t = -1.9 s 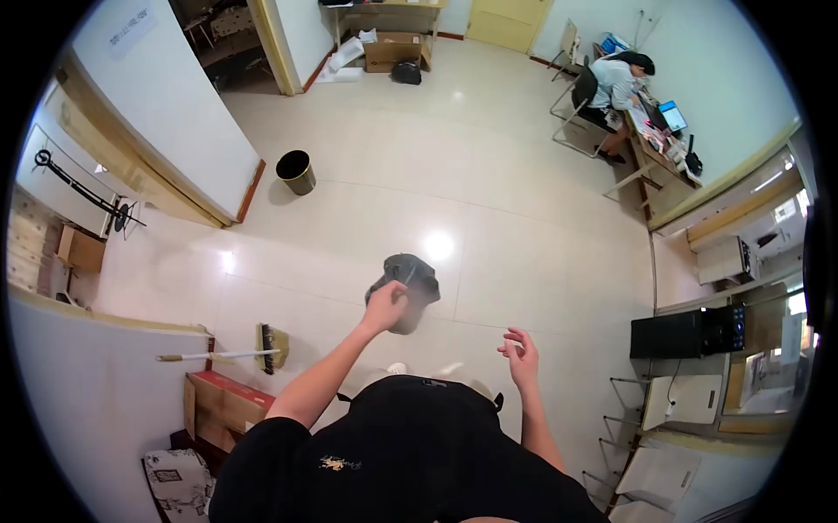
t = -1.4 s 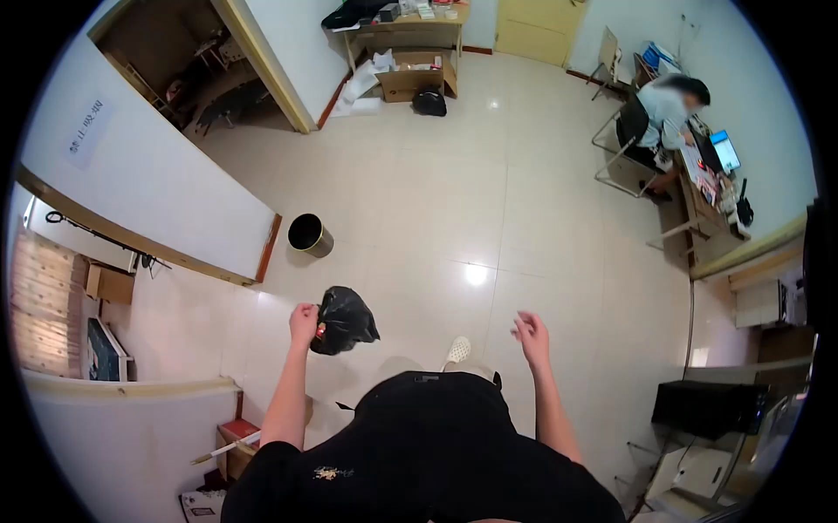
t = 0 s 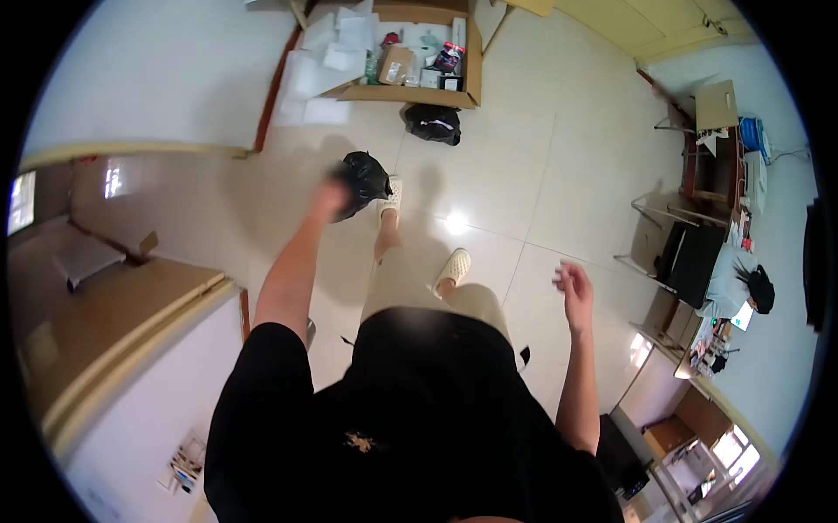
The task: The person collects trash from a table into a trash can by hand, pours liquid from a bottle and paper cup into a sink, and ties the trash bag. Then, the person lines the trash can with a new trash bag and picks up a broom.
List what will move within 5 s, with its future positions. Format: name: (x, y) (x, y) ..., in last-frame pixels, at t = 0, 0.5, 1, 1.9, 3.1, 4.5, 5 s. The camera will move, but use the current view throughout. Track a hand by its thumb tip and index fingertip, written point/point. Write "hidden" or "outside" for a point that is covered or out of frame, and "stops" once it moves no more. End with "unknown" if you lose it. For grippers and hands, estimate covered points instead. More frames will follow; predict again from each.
tied black trash bag: (361, 180) (377, 124) (374, 124) (374, 124) hidden hidden hidden
left hand: (344, 189)/(344, 190) (386, 117)/(385, 116) (331, 192)/(330, 193) (368, 473)/(367, 468) (525, 497)/(525, 494) (678, 448)/(678, 446) (693, 432)/(693, 430)
right hand: (565, 271)/(561, 264) (496, 269)/(498, 268) (487, 214)/(484, 210) (312, 455)/(311, 449) outside/(483, 521) (650, 465)/(650, 463) (705, 441)/(706, 439)

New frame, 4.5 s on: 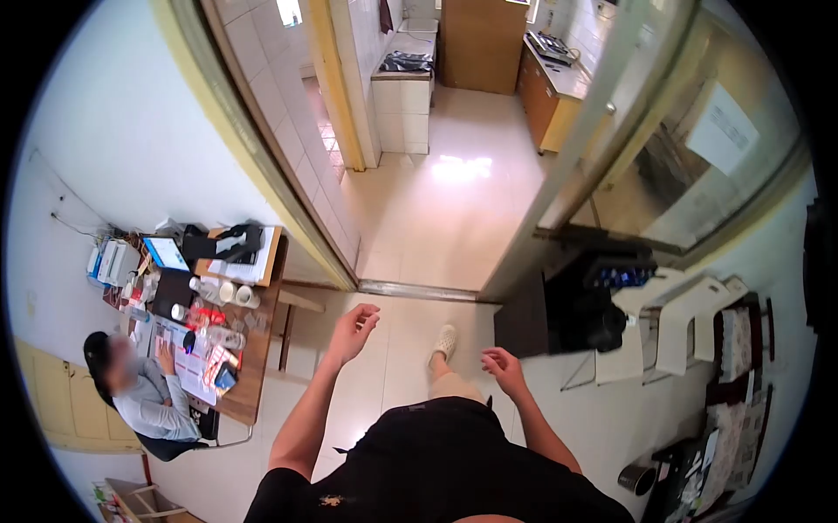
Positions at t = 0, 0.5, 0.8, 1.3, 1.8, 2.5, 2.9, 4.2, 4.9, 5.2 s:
new black trash bag: (407, 61) (407, 61) (407, 61) (407, 61) (407, 61) (407, 49) (408, 46) (472, 76) (461, 92) (434, 116)
left hand: (376, 318)/(376, 313) (389, 181)/(390, 182) (388, 121)/(389, 124) (414, 76)/(413, 79) (401, 57)/(398, 58) (404, 41)/(402, 40) (414, 41)/(412, 40) (470, 67)/(471, 69) (474, 74)/(468, 75) (474, 117)/(463, 123)
right hand: (486, 359)/(483, 353) (399, 103)/(397, 102) (452, 112)/(450, 114) (465, 71)/(464, 73) (470, 49)/(469, 52) (437, 39)/(436, 41) (406, 36)/(400, 36) (402, 49)/(397, 49) (440, 83)/(441, 88) (367, 96)/(378, 100)

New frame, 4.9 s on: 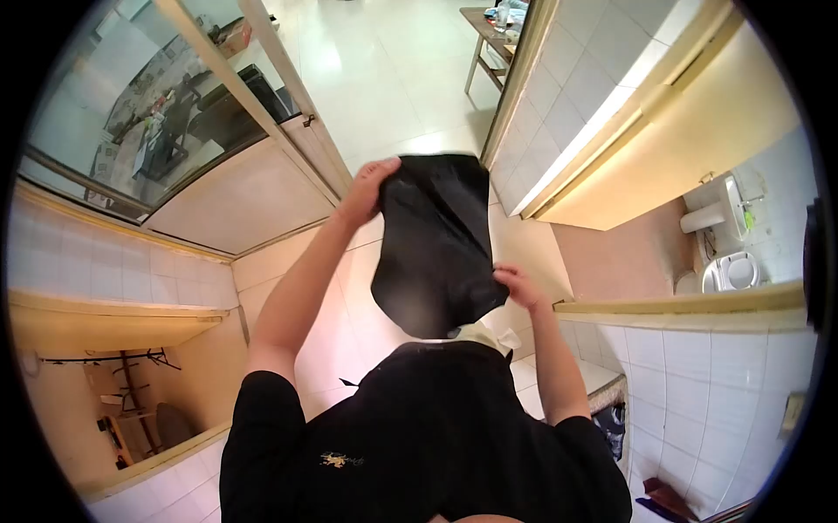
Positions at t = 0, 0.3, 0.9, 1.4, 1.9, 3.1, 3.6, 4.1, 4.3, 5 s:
new black trash bag: (435, 243) (444, 141) (397, 91) (383, 44) (323, 27) outside outside outside outside outside
left hand: (395, 160)/(409, 168) (371, 81)/(386, 84) (353, 51)/(361, 52) (349, 16)/(356, 20) (292, 16)/(289, 19) outside outside outside outside outside
right hand: (493, 275)/(484, 269) (561, 138)/(533, 120) (430, 77)/(427, 87) (415, 27)/(410, 36) (349, 3)/(351, 5) outside outside outside outside outside

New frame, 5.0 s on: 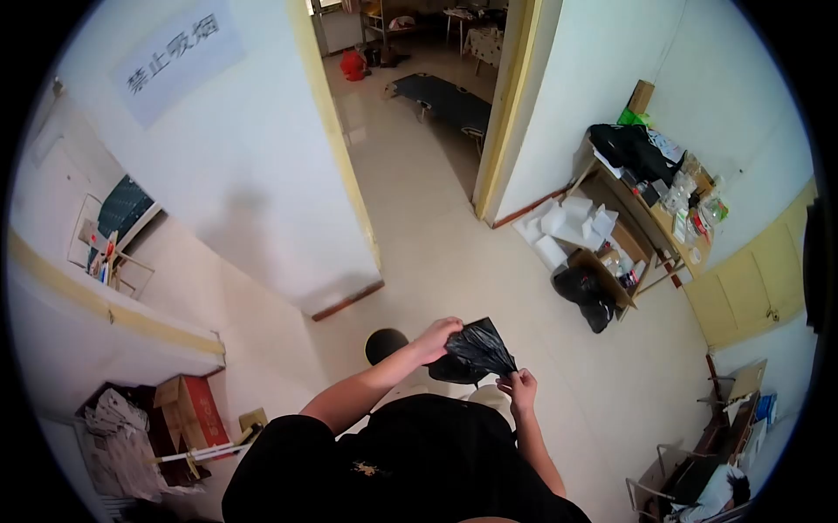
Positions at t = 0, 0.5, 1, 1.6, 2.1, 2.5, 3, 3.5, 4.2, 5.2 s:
new black trash bag: (474, 352) (501, 241) (479, 181) (447, 158) (451, 238) (503, 329) (597, 427) (493, 340) (462, 389) (521, 406)
left hand: (461, 326)/(465, 330) (470, 223)/(467, 218) (430, 170)/(436, 174) (430, 173)/(425, 171) (471, 271)/(457, 274) (533, 373)/(527, 370) (632, 419)/(630, 434) (522, 370)/(518, 364) (506, 358)/(502, 367) (537, 349)/(524, 371)
right hand: (512, 373)/(511, 376) (533, 251)/(534, 243) (524, 187)/(522, 182) (449, 139)/(441, 137) (430, 206)/(420, 214) (449, 310)/(444, 322) (531, 385)/(543, 405) (452, 327)/(452, 331) (458, 341)/(454, 347) (532, 365)/(522, 392)

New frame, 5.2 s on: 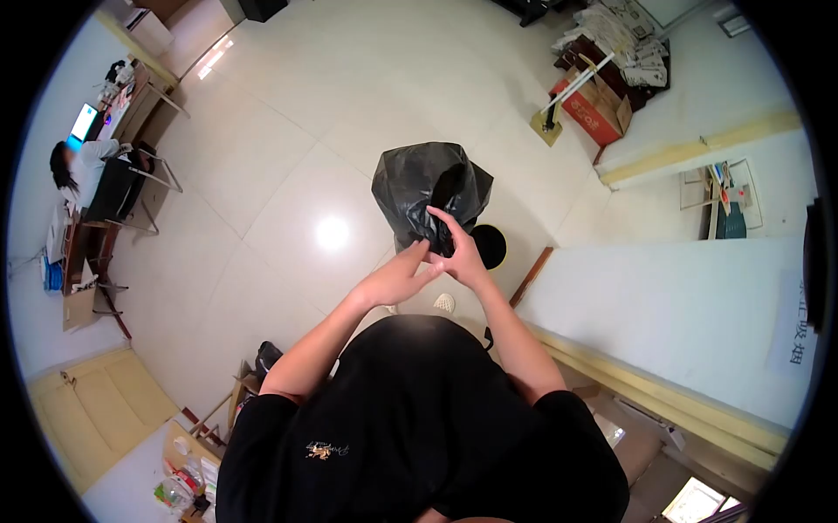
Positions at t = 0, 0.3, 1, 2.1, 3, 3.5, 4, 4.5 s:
new black trash bag: (429, 195) (442, 183) (582, 163) (537, 200) (501, 246) (497, 240) (492, 238) (493, 255)
left hand: (438, 265)/(431, 240) (396, 141)/(387, 131) (556, 113)/(556, 117) (565, 194)/(570, 204) (497, 239)/(499, 248) (501, 246)/(499, 245) (516, 253)/(512, 256) (516, 260)/(514, 267)
right hand: (428, 248)/(431, 212) (465, 248)/(464, 225) (612, 250)/(627, 242) (489, 202)/(489, 213) (497, 244)/(500, 257) (488, 247)/(487, 258) (468, 252)/(470, 256) (460, 262)/(463, 275)

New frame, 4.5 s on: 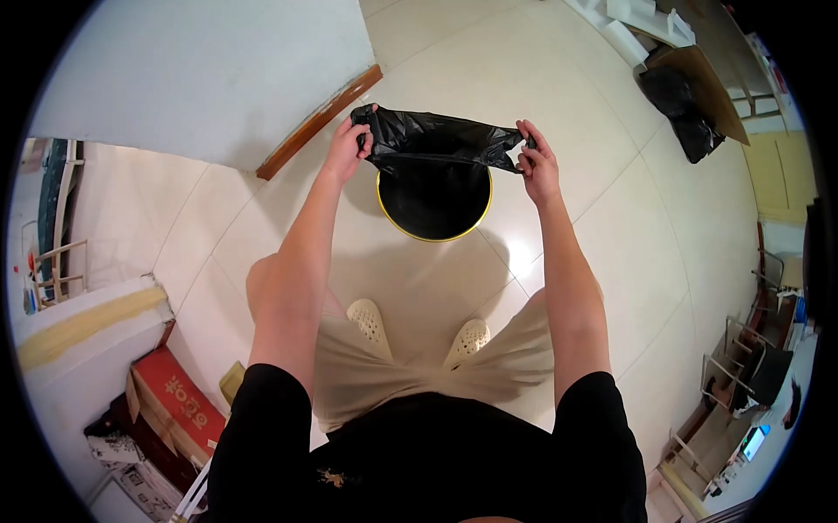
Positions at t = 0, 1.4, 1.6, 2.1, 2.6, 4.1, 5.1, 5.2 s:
new black trash bag: (436, 146) (431, 187) (432, 188) (410, 226) (422, 283) outside outside outside
gold-rimmed black trash can: (435, 191) (435, 191) (435, 191) (411, 222) (417, 281) outside outside outside
left hand: (368, 125)/(377, 110) (374, 215)/(367, 206) (374, 186)/(368, 181) (427, 206)/(424, 206) (449, 249)/(444, 243) outside outside outside
right hand: (525, 151)/(522, 123) (486, 221)/(493, 194) (493, 175)/(500, 158) (463, 203)/(466, 192) (569, 299)/(581, 275) outside outside outside

